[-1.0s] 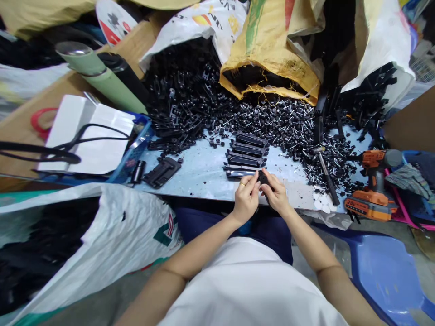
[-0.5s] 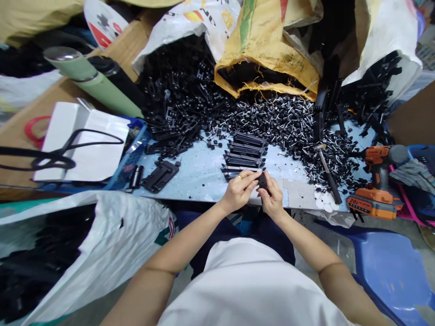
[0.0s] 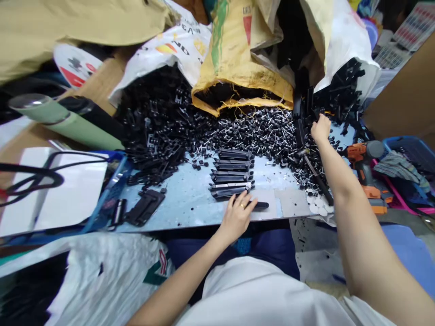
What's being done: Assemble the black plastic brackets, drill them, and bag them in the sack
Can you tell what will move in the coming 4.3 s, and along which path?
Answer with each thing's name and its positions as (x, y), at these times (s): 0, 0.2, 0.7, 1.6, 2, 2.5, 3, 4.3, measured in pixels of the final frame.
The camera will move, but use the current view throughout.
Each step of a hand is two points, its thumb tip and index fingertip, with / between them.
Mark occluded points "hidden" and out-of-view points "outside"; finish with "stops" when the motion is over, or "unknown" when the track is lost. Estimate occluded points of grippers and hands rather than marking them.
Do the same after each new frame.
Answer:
black plastic bracket body: (253, 206) (251, 205) (241, 207) (240, 206) (240, 208) (252, 204) (252, 204) (255, 203)
thin black plastic arm: hidden hidden (284, 161) (266, 211) (264, 209) (278, 208) (283, 205) (279, 204)
short black plastic strut: hidden hidden (275, 174) hidden hidden (239, 220) (239, 220) hidden
left hand: (245, 211)/(257, 201) (246, 207)/(260, 201) (261, 194)/(256, 175) (263, 219)/(257, 199) (262, 216)/(255, 204) (273, 163)/(278, 164) (229, 199)/(229, 195) (264, 208)/(255, 200)
right hand: (315, 122)/(320, 115) (319, 128)/(326, 116) (281, 161)/(292, 137) (268, 214)/(271, 209) (269, 210)/(270, 206) (283, 199)/(283, 196) (288, 181)/(286, 179) (275, 209)/(286, 205)

